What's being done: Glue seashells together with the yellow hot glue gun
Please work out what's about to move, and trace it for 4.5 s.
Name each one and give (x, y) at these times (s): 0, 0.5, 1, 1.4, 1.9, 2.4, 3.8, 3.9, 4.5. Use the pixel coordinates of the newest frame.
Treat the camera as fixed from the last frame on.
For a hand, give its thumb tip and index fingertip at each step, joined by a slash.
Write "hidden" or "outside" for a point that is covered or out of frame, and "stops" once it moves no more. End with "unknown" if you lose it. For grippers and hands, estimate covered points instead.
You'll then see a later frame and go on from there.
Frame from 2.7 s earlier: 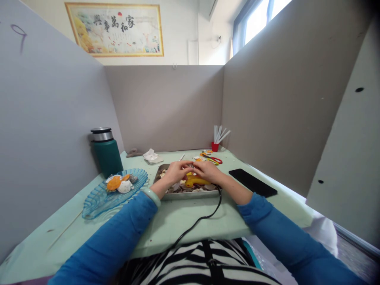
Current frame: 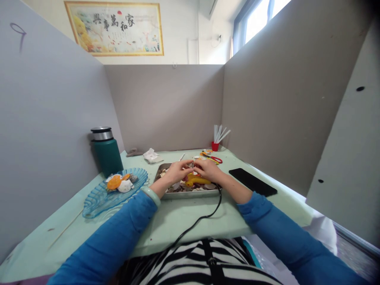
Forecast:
left hand: (194, 170)/(194, 162) (193, 169)/(194, 163) (193, 168)/(194, 161) (193, 168)/(194, 162) (194, 169)/(194, 164) (191, 167)/(192, 161) (193, 169)/(193, 171) stops

